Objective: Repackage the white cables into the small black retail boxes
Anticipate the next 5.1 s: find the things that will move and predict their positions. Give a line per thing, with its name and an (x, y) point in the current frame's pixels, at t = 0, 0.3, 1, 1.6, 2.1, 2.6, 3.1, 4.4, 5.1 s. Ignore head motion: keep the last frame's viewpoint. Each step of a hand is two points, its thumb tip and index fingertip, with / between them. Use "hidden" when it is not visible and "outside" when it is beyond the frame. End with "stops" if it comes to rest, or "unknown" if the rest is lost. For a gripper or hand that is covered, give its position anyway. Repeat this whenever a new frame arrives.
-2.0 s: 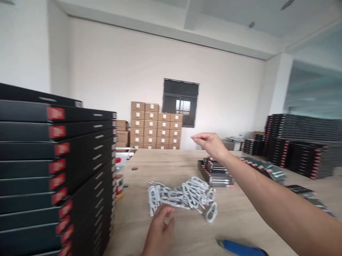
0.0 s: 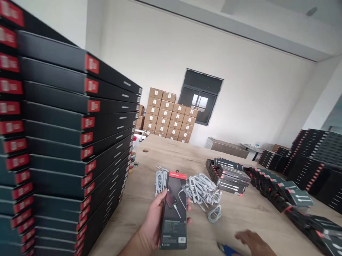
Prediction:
blue utility knife: (229, 250) (215, 240) (180, 216) (181, 214) (201, 199) (196, 208) (183, 219) (245, 226) (250, 226)
small black retail box: (175, 210) (170, 203) (163, 198) (165, 199) (179, 235) (169, 198) (169, 194) (175, 210) (186, 224)
left hand: (171, 189)/(185, 194) (165, 184)/(176, 189) (158, 182)/(171, 185) (160, 184)/(174, 189) (180, 199)/(188, 220) (162, 183)/(172, 187) (171, 194)/(171, 185) (169, 192)/(178, 193) (183, 198)/(192, 211)

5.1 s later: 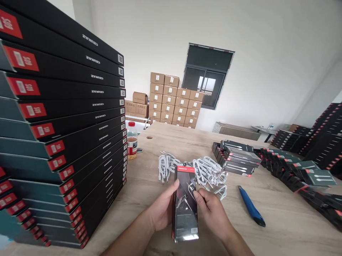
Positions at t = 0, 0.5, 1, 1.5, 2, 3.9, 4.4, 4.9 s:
small black retail box: (185, 203) (191, 228) (176, 204) (185, 204) (171, 187) (169, 199) (186, 194) (189, 194)
clear plastic wrap: (188, 196) (221, 186) (205, 190) (196, 206) (183, 209) (288, 231) hidden hidden
left hand: (181, 179)/(191, 192) (194, 226)/(203, 219) (177, 189)/(183, 195) (188, 188)/(186, 179) (168, 170)/(175, 171) (170, 178)/(180, 167) (195, 187)/(186, 170) (201, 210)/(198, 176)
right hand: (194, 192)/(200, 208) (228, 180)/(230, 191) (210, 186)/(205, 175) (195, 196)/(189, 193) (193, 215)/(194, 224) (303, 220)/(300, 231) unknown

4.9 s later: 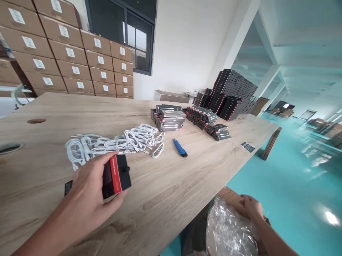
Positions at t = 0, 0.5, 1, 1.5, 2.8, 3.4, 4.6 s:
small black retail box: (104, 179) (79, 190) (69, 189) (73, 190) (57, 197) (51, 214) (49, 219)
coiled white cable: hidden hidden hidden hidden hidden (116, 175) (148, 149)
left hand: (126, 186)/(116, 154) (121, 190)/(120, 164) (108, 187)/(112, 164) (113, 190)/(121, 169) (97, 182)/(105, 163) (99, 198)/(104, 172) (103, 200)/(103, 172)
right hand: (247, 187)/(246, 191) (141, 154)/(138, 160) (107, 184)/(98, 183) (117, 186)/(109, 183) (113, 176)/(97, 177) (134, 157)/(135, 155) (144, 146)/(145, 144)

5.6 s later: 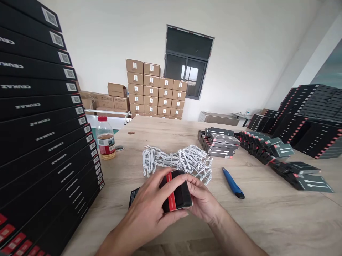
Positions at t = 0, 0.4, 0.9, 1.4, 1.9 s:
small black retail box: (163, 193) (161, 183) (165, 188) (167, 198) (169, 205)
left hand: (180, 205)/(184, 177) (174, 186)/(161, 169) (159, 181)/(159, 169) (159, 180)/(156, 170) (159, 189)/(168, 187)
right hand: (187, 182)/(183, 184) (185, 179)/(183, 176) (176, 194)/(182, 172) (186, 189)/(182, 178) (188, 194)/(184, 184)

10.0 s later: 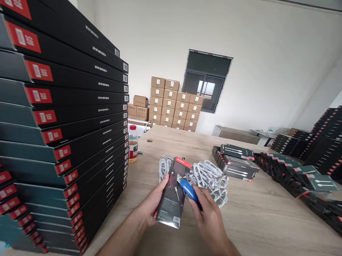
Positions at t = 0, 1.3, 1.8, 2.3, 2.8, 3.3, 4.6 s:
blue utility knife: (190, 193) (194, 192) (183, 207) (212, 192) (189, 205) (194, 195) (184, 215)
small black retail box: (174, 193) (167, 178) (165, 176) (173, 183) (174, 185) (182, 207) (165, 173)
left hand: (170, 174)/(181, 187) (168, 171)/(171, 167) (172, 179)/(172, 169) (178, 187)/(180, 181) (180, 189)/(181, 186) (180, 202)/(184, 199) (173, 182)/(171, 175)
right hand: (192, 198)/(189, 185) (192, 196)/(190, 186) (180, 210)/(178, 203) (207, 180)/(209, 180) (186, 205)/(184, 201) (190, 198)/(189, 191) (177, 209)/(179, 210)

